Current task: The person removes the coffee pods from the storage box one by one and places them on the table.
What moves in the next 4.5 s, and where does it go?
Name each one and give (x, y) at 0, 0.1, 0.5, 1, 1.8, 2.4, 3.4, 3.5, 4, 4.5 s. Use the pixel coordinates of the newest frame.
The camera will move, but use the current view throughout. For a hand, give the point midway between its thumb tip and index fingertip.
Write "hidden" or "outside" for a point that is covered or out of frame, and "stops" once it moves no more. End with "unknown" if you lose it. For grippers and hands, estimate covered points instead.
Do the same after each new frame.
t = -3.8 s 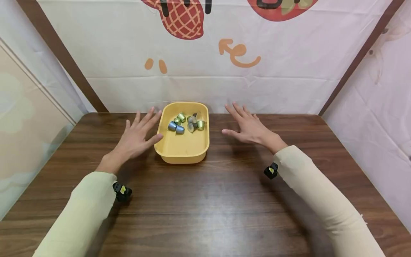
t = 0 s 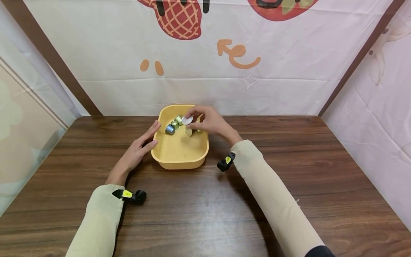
blue coffee pod: (187, 121) (191, 121) (199, 120) (210, 118) (217, 122) (216, 125) stops
right hand: (178, 123) (181, 123) (190, 122) (200, 120) (207, 124) (207, 127) (209, 125) (210, 125) (207, 117) (191, 124)

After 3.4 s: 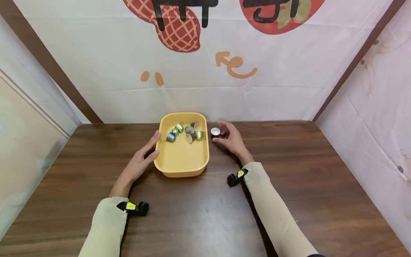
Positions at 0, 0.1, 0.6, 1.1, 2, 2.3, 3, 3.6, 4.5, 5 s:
dark green coffee pod: (190, 138) (190, 138) (190, 138) (190, 138) (190, 138) (190, 137) (190, 138) (190, 136) (204, 120) (222, 119)
right hand: (208, 132) (209, 132) (206, 125) (191, 132) (180, 138) (180, 139) (180, 140) (181, 138) (194, 123) (213, 121)

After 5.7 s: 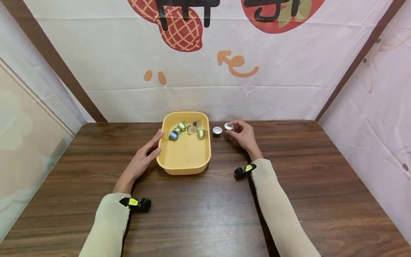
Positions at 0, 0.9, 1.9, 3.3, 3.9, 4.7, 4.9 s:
right hand: (219, 128) (218, 132) (218, 124) (185, 132) (186, 135) (187, 136) (185, 138)

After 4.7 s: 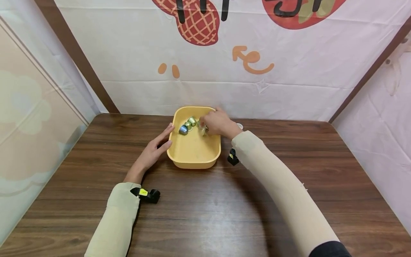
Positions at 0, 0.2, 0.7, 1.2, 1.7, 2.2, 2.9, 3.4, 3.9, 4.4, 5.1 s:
light green coffee pod: (204, 130) (204, 132) (200, 135) (200, 135) (201, 127) (218, 118) (244, 117) (250, 121) (250, 126) stops
right hand: (197, 131) (195, 133) (191, 138) (192, 139) (189, 130) (206, 120) (232, 118) (238, 121) (239, 126) stops

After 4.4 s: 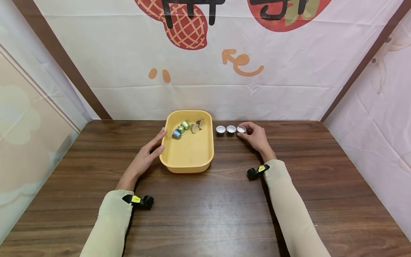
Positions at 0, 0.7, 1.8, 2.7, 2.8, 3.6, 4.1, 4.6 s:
right hand: (230, 130) (231, 130) (223, 117) (192, 120) (189, 122) (173, 134) (169, 136) (168, 137)

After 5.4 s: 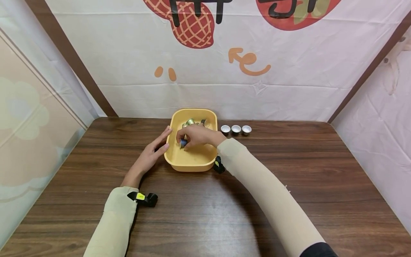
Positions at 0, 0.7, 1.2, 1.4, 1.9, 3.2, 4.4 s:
blue coffee pod: (183, 143) (183, 144) (188, 134) (191, 129) (207, 124) (246, 118) (258, 129)
right hand: (175, 146) (174, 146) (178, 136) (182, 132) (198, 125) (235, 119) (246, 128)

